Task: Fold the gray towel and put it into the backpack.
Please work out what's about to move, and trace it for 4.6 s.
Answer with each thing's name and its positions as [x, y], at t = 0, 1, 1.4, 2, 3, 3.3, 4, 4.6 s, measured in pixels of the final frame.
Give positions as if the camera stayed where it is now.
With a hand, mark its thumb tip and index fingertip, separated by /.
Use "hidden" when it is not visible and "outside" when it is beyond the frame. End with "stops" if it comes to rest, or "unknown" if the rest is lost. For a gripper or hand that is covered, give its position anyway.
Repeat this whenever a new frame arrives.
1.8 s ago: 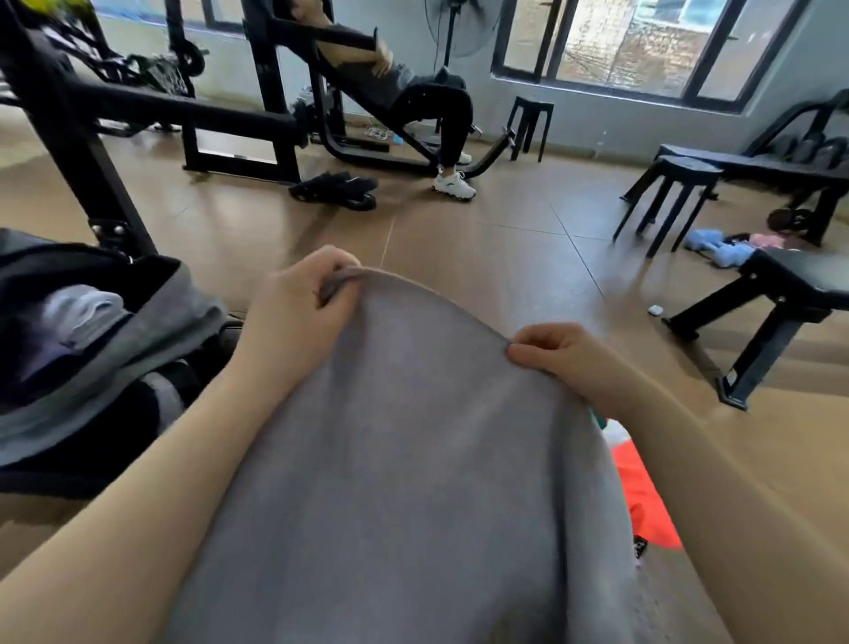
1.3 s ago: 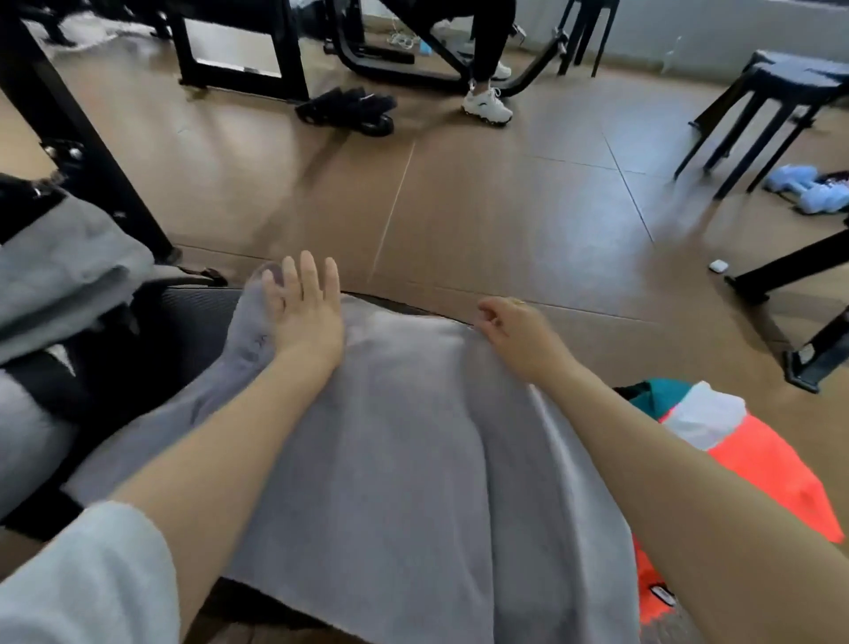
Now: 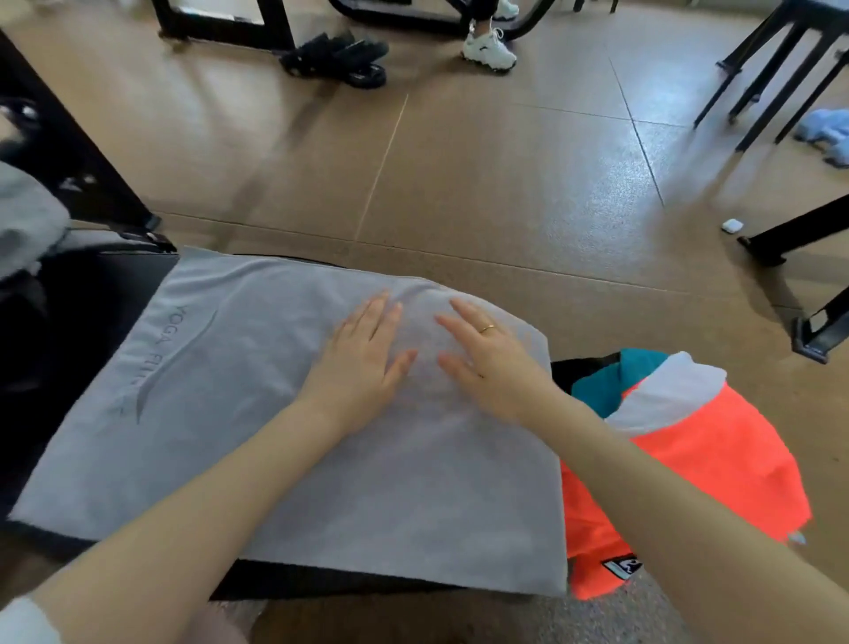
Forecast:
gray towel: [325, 432] [279, 438] [278, 436] [7, 442] [309, 405] [356, 428] [337, 407] [344, 404]
left hand: [412, 350]/[394, 297] [77, 470]/[41, 470] [53, 446]/[9, 462] outside [375, 435]/[353, 454] [343, 326]/[358, 327] [261, 239]/[254, 243] [257, 271]/[240, 236]
right hand: [436, 351]/[437, 309] [197, 276]/[193, 282] [187, 258]/[193, 254] outside [451, 239]/[455, 226] [457, 283]/[458, 295] [468, 265]/[463, 278] [481, 278]/[488, 258]

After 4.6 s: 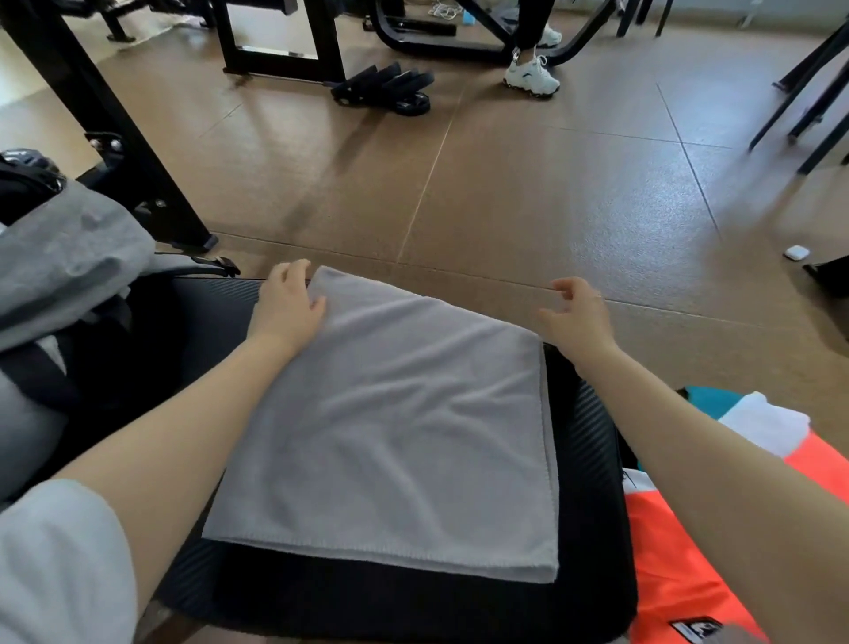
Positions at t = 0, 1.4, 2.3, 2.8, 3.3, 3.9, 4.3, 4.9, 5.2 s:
gray towel: [398, 432] [386, 430] [382, 450] [426, 487] [444, 450] [451, 441] [452, 432] [449, 442] [445, 439]
left hand: [322, 297]/[306, 263] [215, 476]/[208, 491] [193, 507]/[197, 525] [250, 425]/[260, 449] [340, 341]/[341, 351] [351, 319]/[347, 322] [345, 333]/[339, 307] [400, 430]/[384, 340] [456, 413]/[425, 344]
right hand: [541, 309]/[548, 289] [368, 595]/[389, 473] [538, 587]/[538, 620] [597, 510]/[586, 510] [561, 455]/[561, 430] [590, 419]/[598, 417] [603, 411]/[600, 394] [532, 447]/[558, 396] [551, 426]/[564, 386]

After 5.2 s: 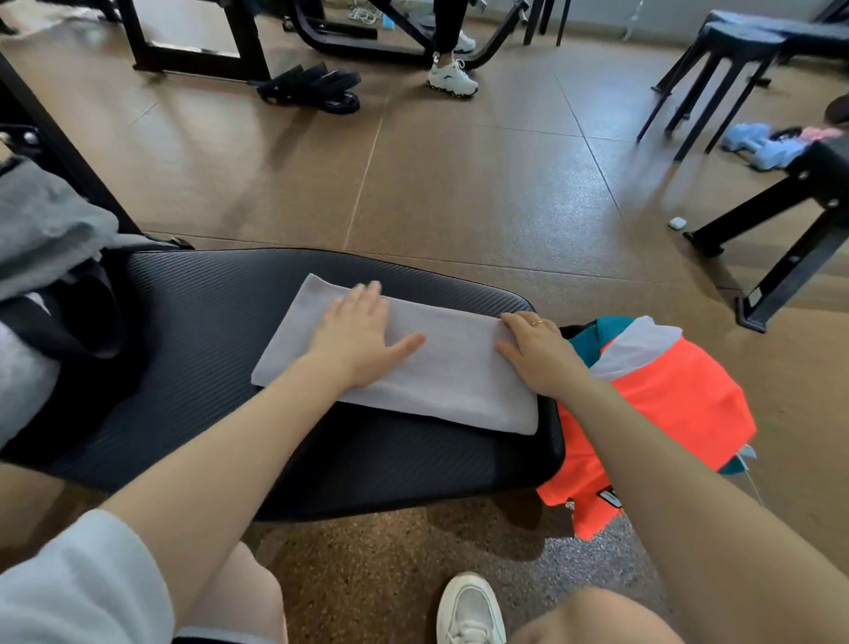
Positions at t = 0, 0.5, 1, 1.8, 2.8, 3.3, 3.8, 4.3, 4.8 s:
gray towel: [411, 361] [404, 356] [403, 354] [387, 357] [333, 358] [336, 349] [92, 264] outside outside
gray and black backpack: [46, 259] [46, 259] [46, 259] [46, 259] [46, 259] [46, 259] [46, 259] outside outside
left hand: [419, 334]/[386, 287] [479, 380]/[464, 315] [431, 300]/[449, 310] [336, 351]/[287, 335] [362, 425]/[376, 395] [323, 403]/[328, 367] [50, 263]/[32, 212] outside outside
right hand: [495, 342]/[502, 313] [491, 354]/[504, 343] [457, 332]/[424, 331] [399, 362]/[413, 304] [351, 362]/[324, 332] [354, 395]/[334, 339] [112, 274]/[79, 249] outside outside

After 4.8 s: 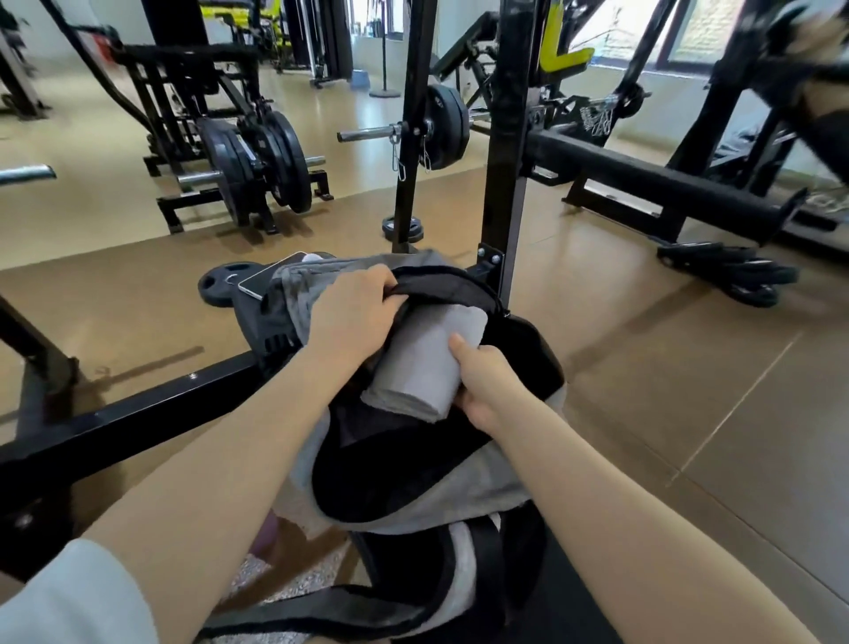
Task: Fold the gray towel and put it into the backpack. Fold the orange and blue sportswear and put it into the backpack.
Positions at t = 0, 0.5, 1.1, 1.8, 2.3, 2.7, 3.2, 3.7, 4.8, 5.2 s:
gray and black backpack: [405, 385] [406, 387] [381, 371] stops
left hand: [402, 284]/[393, 281] [408, 317]/[391, 323] [687, 515]/[700, 451] outside unknown
right hand: [447, 337]/[443, 351] [406, 407]/[415, 352] [705, 555]/[677, 541] outside unknown

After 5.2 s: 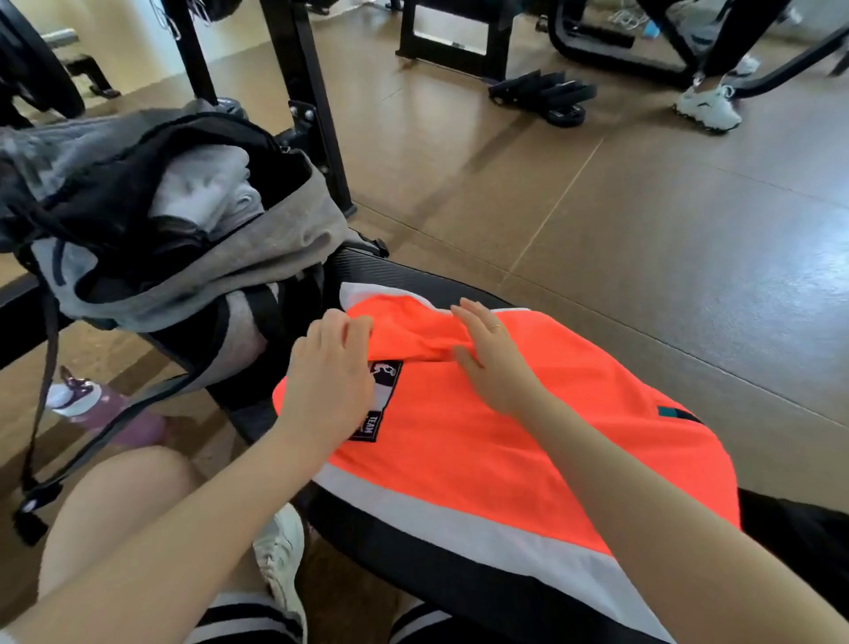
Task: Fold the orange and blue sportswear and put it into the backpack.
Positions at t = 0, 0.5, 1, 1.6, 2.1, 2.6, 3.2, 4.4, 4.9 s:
orange and teal sports shirt: [517, 445] [538, 457] [507, 424] [491, 440] [481, 430] [631, 267] hidden hidden [646, 375]
left hand: [352, 366]/[359, 332] [591, 374]/[590, 357] [496, 308]/[498, 305] [548, 350]/[557, 322] [521, 327]/[522, 324] [679, 275]/[762, 196] outside unknown
right hand: [452, 347]/[451, 312] [705, 447]/[676, 476] [589, 393]/[598, 362] [490, 445]/[486, 450] [632, 380]/[643, 389] [832, 280]/[831, 257] unknown

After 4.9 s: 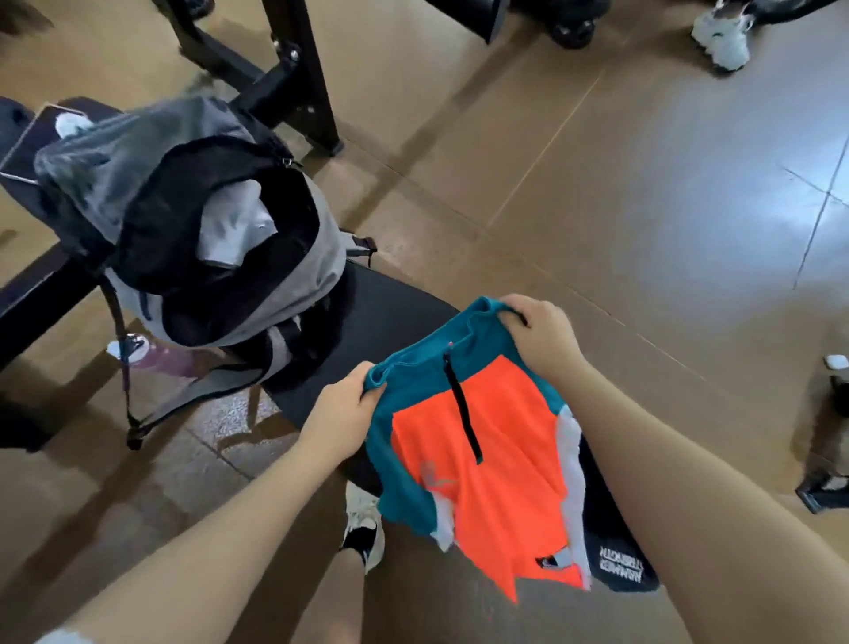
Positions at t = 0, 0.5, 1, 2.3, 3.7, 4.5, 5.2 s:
orange and teal sports shirt: [484, 458] [394, 390] [422, 405] [457, 396] [438, 409] [434, 404] [425, 393]
left hand: [381, 379]/[384, 386] [294, 341]/[289, 340] [411, 395]/[412, 366] [441, 324]/[407, 291] [373, 356]/[352, 333] [398, 316]/[379, 311] [413, 332]/[402, 336]
right hand: [505, 309]/[492, 306] [371, 272]/[367, 273] [489, 330]/[500, 321] [478, 309]/[476, 330] [482, 387]/[472, 360] [445, 376]/[437, 374] [451, 349]/[439, 345]

